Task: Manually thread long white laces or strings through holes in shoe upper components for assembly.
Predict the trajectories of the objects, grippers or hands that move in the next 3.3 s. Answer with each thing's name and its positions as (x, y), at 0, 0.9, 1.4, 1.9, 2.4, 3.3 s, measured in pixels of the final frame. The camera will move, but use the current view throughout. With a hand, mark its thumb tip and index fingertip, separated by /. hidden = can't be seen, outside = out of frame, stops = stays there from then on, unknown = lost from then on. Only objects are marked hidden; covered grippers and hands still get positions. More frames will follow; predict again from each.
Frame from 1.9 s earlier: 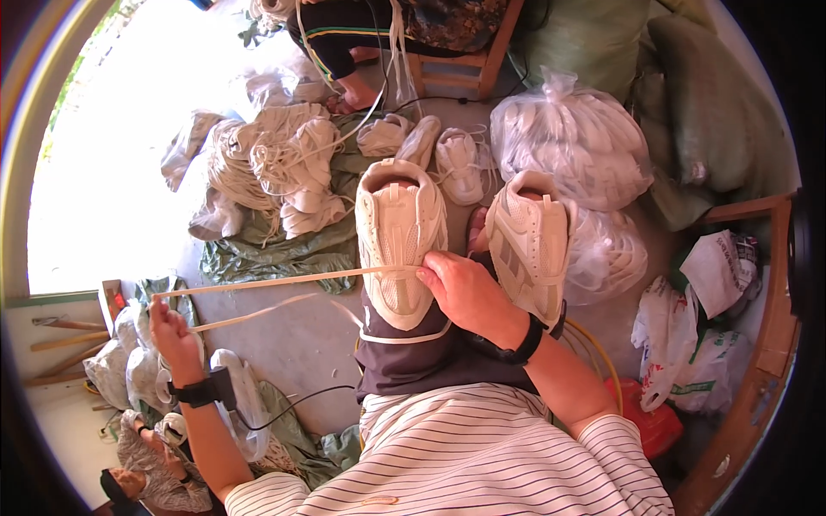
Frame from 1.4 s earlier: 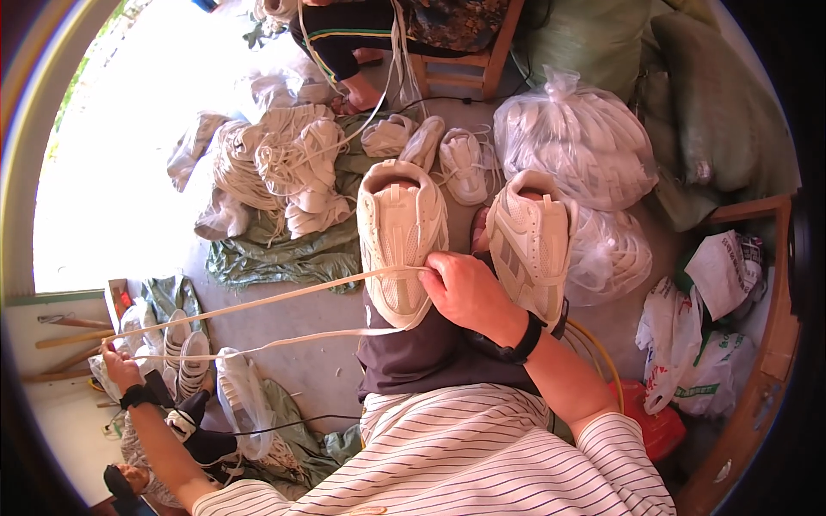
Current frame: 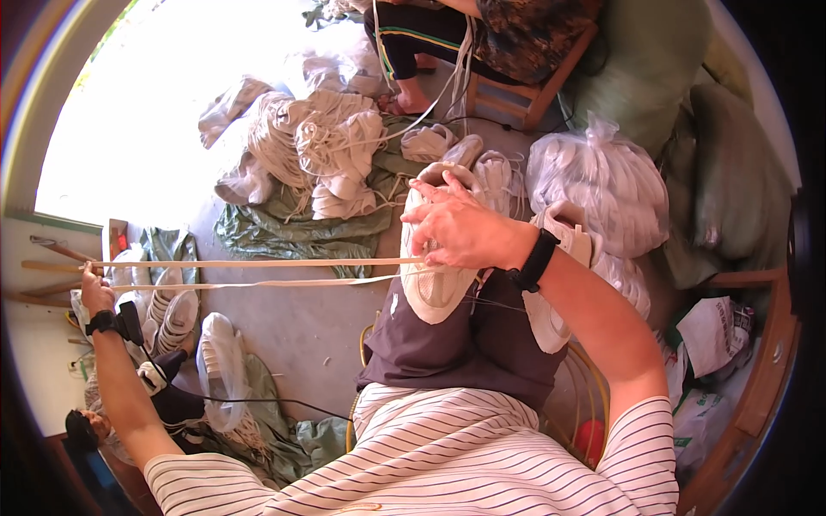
white sneaker: (436, 258) (426, 263) (395, 272) (372, 310) (383, 312) (416, 274)
long white shoelace: (258, 263) (247, 273) (241, 276) (198, 292) (196, 287) (250, 277)
left hand: (88, 260)/(95, 265) (83, 287)/(87, 285) (74, 291)/(77, 284) (54, 301)/(57, 296) (54, 303)/(57, 301) (74, 294)/(78, 287)
right hand: (436, 257)/(426, 248) (412, 259)/(412, 256) (391, 282)/(392, 275) (373, 323)/(368, 315) (377, 314)/(375, 307) (401, 268)/(397, 256)

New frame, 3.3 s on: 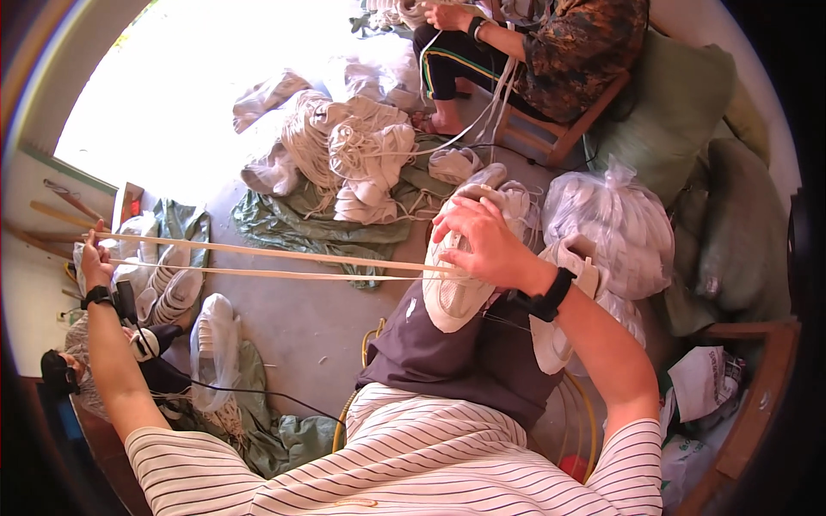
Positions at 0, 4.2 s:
white sneaker: (461, 262) (506, 339)

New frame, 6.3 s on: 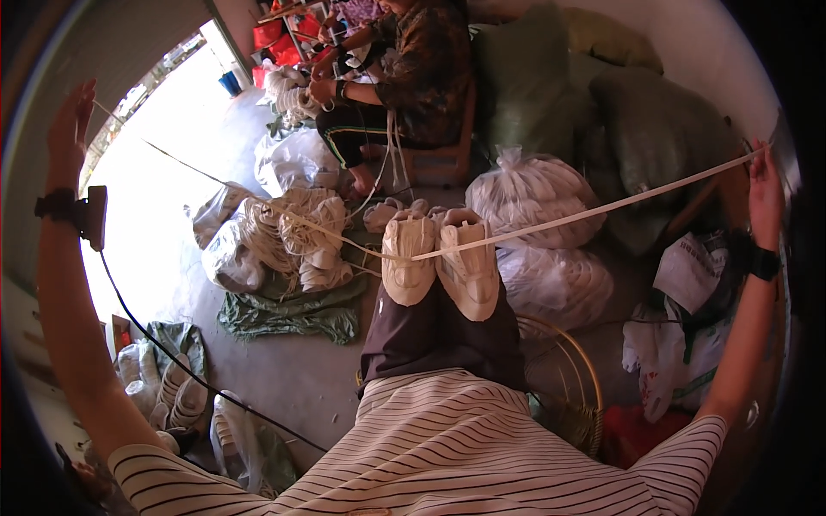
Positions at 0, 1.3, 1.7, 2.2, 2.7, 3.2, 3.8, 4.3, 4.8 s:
long white shoelace: (542, 226) (544, 228) (594, 205) hidden hidden (568, 218) (481, 238) (479, 243) (555, 140)
left hand: (75, 92)/(85, 79) (99, 96)/(102, 80) unknown
right hand: (770, 150)/(763, 137) (753, 190)/(749, 180) unknown

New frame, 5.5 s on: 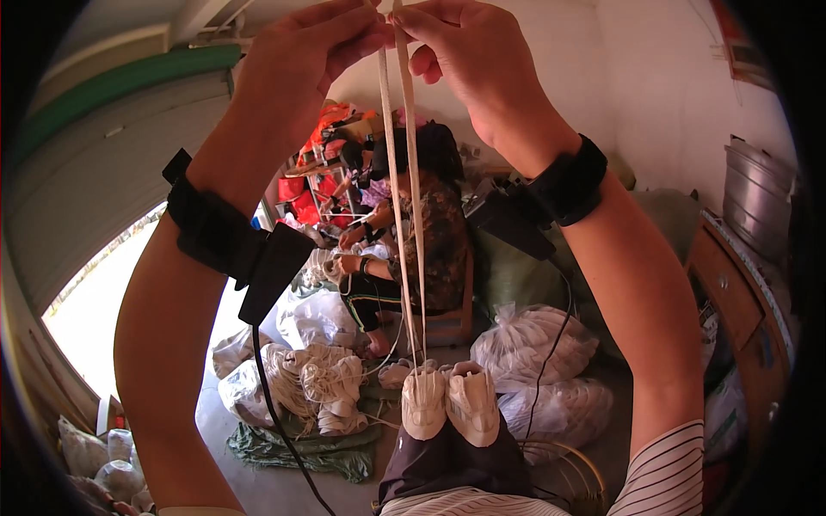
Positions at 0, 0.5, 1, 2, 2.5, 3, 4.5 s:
long white shoelace: (416, 200) (428, 197) (442, 201) (454, 199) (443, 206) (435, 208) (412, 248)
left hand: (359, 2)/outside (381, 3)/(392, 2) (398, 15)/(411, 11) (406, 32)/(417, 29) (401, 40)/(415, 36) (394, 43)/(413, 39) (376, 77)/(397, 82)
right hand: (411, 7)/(401, 32) (416, 11)/(408, 29) (431, 21)/(422, 34) (443, 41)/(434, 63) (428, 59)/(420, 63) (418, 55)/(414, 66) (393, 119)/(394, 140)

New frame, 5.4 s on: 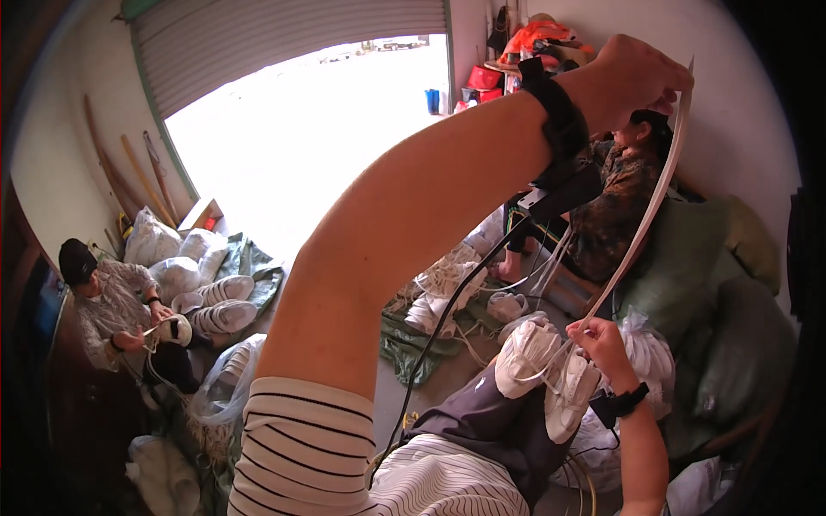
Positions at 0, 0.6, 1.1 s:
long white shoelace: (649, 217) (652, 209) (674, 210)
left hand: (682, 103)/(691, 84) (692, 93)/(687, 93) (714, 90)/(711, 94)
right hand: (575, 328)/(574, 330) (525, 351)/(564, 326) (531, 358)/(570, 336)

